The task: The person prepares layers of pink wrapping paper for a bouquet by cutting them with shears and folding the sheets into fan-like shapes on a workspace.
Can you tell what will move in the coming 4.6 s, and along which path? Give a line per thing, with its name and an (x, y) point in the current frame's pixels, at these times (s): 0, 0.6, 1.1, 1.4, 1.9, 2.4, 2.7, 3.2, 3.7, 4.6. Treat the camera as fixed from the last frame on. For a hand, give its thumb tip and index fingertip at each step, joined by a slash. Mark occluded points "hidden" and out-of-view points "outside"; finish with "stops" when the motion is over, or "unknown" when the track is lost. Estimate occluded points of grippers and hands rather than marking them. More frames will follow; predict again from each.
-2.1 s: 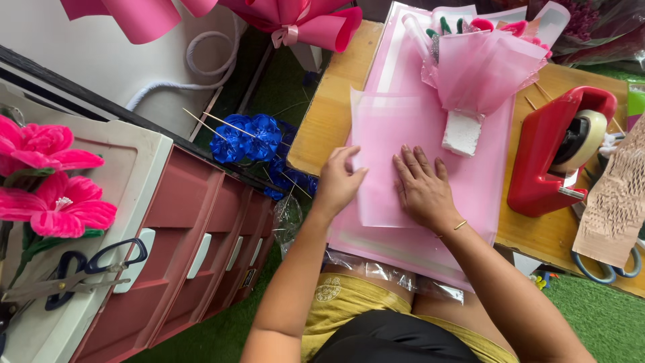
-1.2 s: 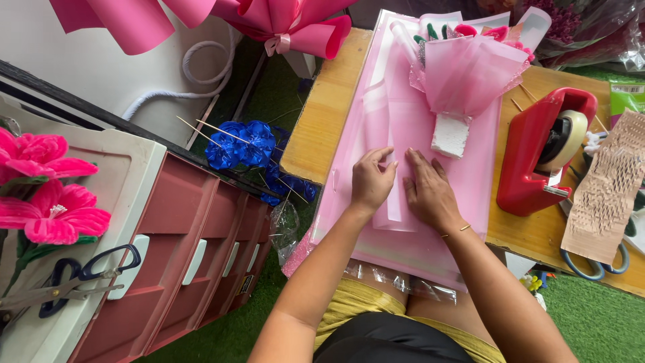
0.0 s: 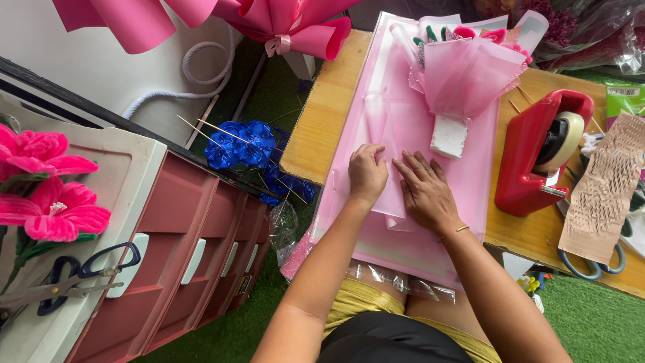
translucent pink wrapping sheet: (388, 159) (392, 160) (393, 160) (393, 160) (393, 165) (397, 168) (398, 168) (398, 167) (396, 164) (392, 160)
left hand: (383, 159)/(384, 148) (392, 163)/(391, 150) (391, 171)/(390, 161) (392, 169)/(388, 156) (391, 146)/(393, 144) (404, 147)/(402, 126) (409, 153)/(402, 123) (415, 160)/(404, 122) (403, 152)/(400, 122) (401, 155)/(397, 111)
right hand: (403, 182)/(392, 161) (407, 178)/(399, 156) (404, 173)/(398, 155) (400, 169)/(395, 152) (385, 201)/(389, 177) (415, 225)/(409, 218) (423, 218)/(417, 203) (404, 210)/(404, 193) (402, 176)/(398, 166) (385, 194)/(383, 167)

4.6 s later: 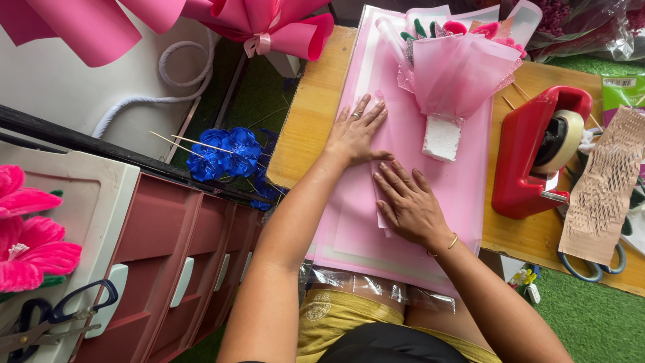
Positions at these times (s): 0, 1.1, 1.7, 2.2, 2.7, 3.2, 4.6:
left hand: (393, 159)/(386, 112) (384, 162)/(377, 119) (390, 164)/(378, 115) (391, 176)/(378, 118) stops
right hand: (377, 203)/(374, 175) (378, 214)/(372, 185) (379, 214)/(371, 187) (386, 253)/(377, 219) (561, 182)/(549, 186) (547, 203)/(545, 205) (414, 125)/(414, 116)

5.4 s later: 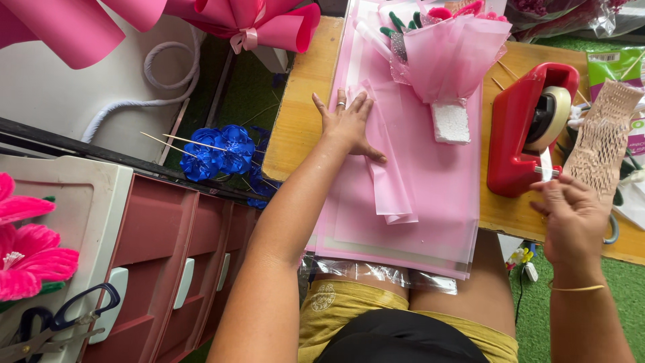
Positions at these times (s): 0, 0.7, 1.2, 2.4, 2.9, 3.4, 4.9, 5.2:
right hand: (548, 181)/(539, 185) (406, 137)/(402, 116) (375, 123)/(378, 111) (390, 152)/(381, 133) (559, 163)/(569, 163) (546, 186)/(544, 187) (403, 180)/(409, 181) (416, 187)/(412, 173)

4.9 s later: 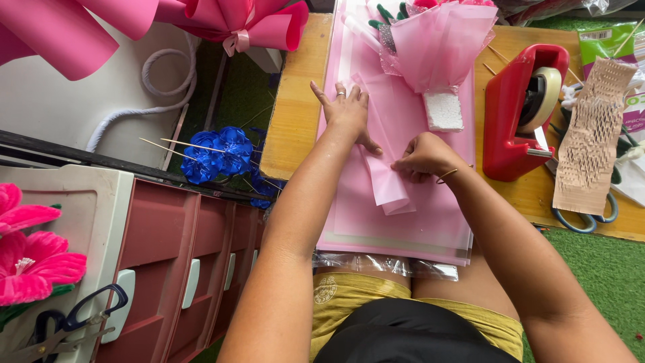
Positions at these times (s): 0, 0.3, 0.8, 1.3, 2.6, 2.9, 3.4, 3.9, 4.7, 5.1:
translucent pink wrapping sheet: (381, 151) (383, 149) (381, 152) (379, 168) (371, 217) (337, 133) (333, 126) stops
left hand: (382, 156)/(363, 98) (381, 156)/(364, 100) (381, 155)/(363, 99) (364, 171)/(349, 161) (319, 131)/(308, 131) (324, 210)/(321, 205) (353, 239)/(341, 215) (355, 244)/(346, 228) (358, 246)/(347, 228) (343, 241)/(331, 221)
right hand: (398, 171)/(404, 172) (412, 177)/(407, 164) (399, 224)/(392, 204) (404, 225)/(398, 225) (375, 249)/(380, 243) (335, 149)/(344, 154) (386, 252)/(382, 219) (396, 253)/(389, 233) (417, 251)/(416, 246) (423, 259)/(425, 257)

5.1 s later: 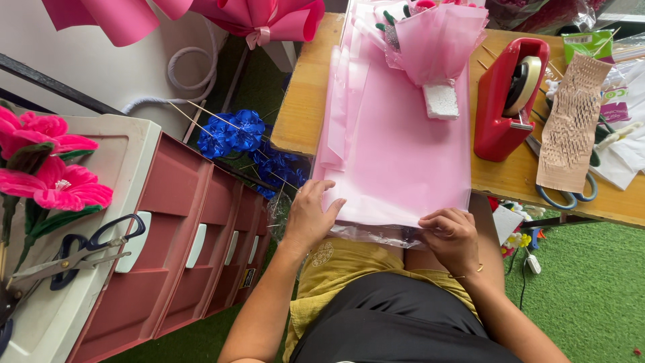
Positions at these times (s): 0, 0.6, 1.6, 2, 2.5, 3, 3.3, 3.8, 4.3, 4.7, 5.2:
translucent pink wrapping sheet: (342, 109) (355, 113) (406, 175) (403, 173) (410, 174) (411, 182) (413, 175) (381, 188) (385, 196) (380, 184) (411, 188)
left hand: (343, 202)/(334, 185) (349, 158)/(339, 161) (401, 184)/(397, 173) (396, 186)/(393, 175) (398, 174)/(398, 167) (387, 173)/(389, 166) (413, 210)/(383, 187) (369, 181)/(370, 178) (342, 168)/(353, 157) (362, 167)/(367, 155) (384, 187)/(387, 188)
right hand: (418, 228)/(419, 226) (420, 238)/(421, 232) (406, 183)/(412, 165) (404, 177)/(404, 169) (410, 170)/(407, 164) (432, 166)/(435, 161) (420, 188)/(417, 190) (464, 188)/(458, 190) (424, 212)/(414, 209) (396, 208)/(392, 193) (449, 167)/(442, 175)

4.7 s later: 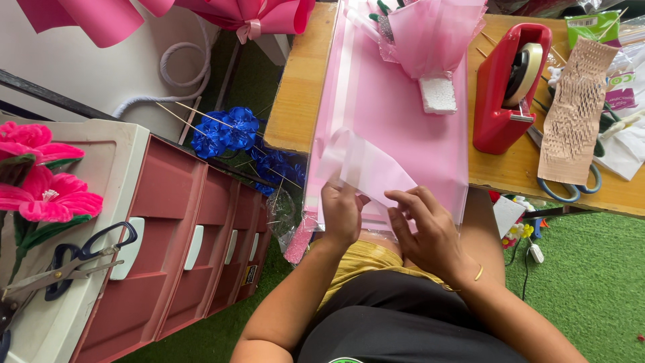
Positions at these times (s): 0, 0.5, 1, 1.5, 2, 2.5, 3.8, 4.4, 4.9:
translucent pink wrapping sheet: (375, 182) (407, 185) (405, 177) (390, 166) (402, 179) (401, 181) (394, 196) (397, 159) (390, 158)
left hand: (355, 165)/(361, 153) (378, 186)/(381, 187) (366, 172)/(365, 185) (345, 170)/(347, 180) (359, 171)/(363, 177) (376, 176)/(371, 164) (379, 173)/(368, 178) (380, 177)/(364, 172) (375, 191)/(373, 192)
right hand: (390, 208)/(385, 193) (444, 163)/(438, 171) (468, 182)/(478, 178) (393, 203)/(391, 206) (386, 187)/(384, 180) (382, 196)/(383, 181) (393, 190)/(394, 191) (408, 200)/(404, 194) (402, 210)/(390, 194)

